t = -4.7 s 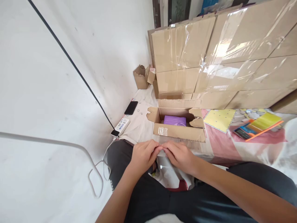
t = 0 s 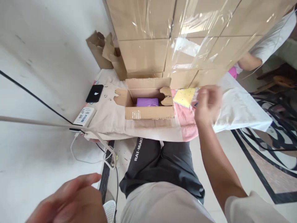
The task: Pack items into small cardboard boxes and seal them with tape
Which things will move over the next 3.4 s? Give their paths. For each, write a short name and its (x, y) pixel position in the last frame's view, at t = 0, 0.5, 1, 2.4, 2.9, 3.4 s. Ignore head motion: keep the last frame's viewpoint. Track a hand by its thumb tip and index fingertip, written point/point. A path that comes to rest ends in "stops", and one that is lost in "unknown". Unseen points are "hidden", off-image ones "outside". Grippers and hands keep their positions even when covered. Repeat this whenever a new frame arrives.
small cardboard box: (148, 105) (148, 105) (150, 107) (155, 104) (156, 107) (156, 109)

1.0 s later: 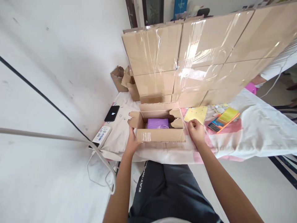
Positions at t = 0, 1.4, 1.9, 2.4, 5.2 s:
small cardboard box: (160, 128) (165, 125) (165, 128) (165, 129) (164, 123)
orange and blue tape dispenser with yellow tape: (223, 120) (223, 120) (223, 120) (223, 120) (212, 120)
left hand: (149, 139)/(131, 118) (146, 128)/(140, 116) (146, 127)/(146, 120) (146, 125)/(147, 121) (145, 132)/(145, 134)
right hand: (190, 123)/(189, 125) (189, 119)/(182, 111) (184, 121)/(183, 117) (185, 116)/(181, 117) (211, 120)/(219, 116)

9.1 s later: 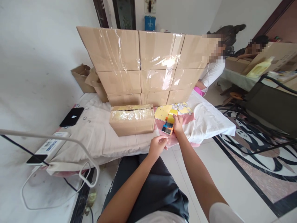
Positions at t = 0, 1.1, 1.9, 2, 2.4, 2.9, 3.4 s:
orange and blue tape dispenser with yellow tape: (170, 121) (173, 123) (202, 125) (209, 125) (184, 119) stops
strip of clear tape: hidden hidden hidden hidden (120, 168) (132, 149) (140, 126)
left hand: (169, 138)/(168, 139) (164, 137)/(163, 142) (130, 148)/(129, 153) (112, 159)/(111, 161) (124, 163)/(120, 156) (131, 152)/(128, 142) (126, 152)/(123, 146)
right hand: (173, 114)/(172, 119) (181, 116)/(178, 122) unknown

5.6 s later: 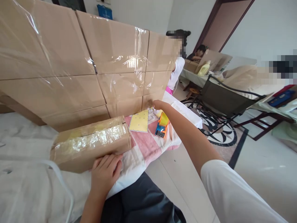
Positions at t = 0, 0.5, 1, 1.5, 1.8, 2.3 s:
left hand: (119, 159)/(122, 156) (118, 160)/(121, 158) (118, 160)/(122, 159) (115, 160)/(119, 157) (110, 163)/(114, 158) (81, 165)/(59, 161)

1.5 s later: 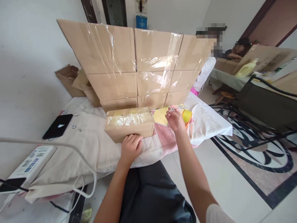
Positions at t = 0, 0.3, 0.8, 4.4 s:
small cardboard box: (129, 124) (129, 124) (130, 122) (190, 95)
left hand: (140, 140)/(143, 139) (136, 140)/(139, 138) (118, 136)/(108, 129) (115, 136)/(113, 133)
right hand: (169, 110)/(172, 106) (160, 117)/(163, 113) (153, 121)/(153, 116) unknown

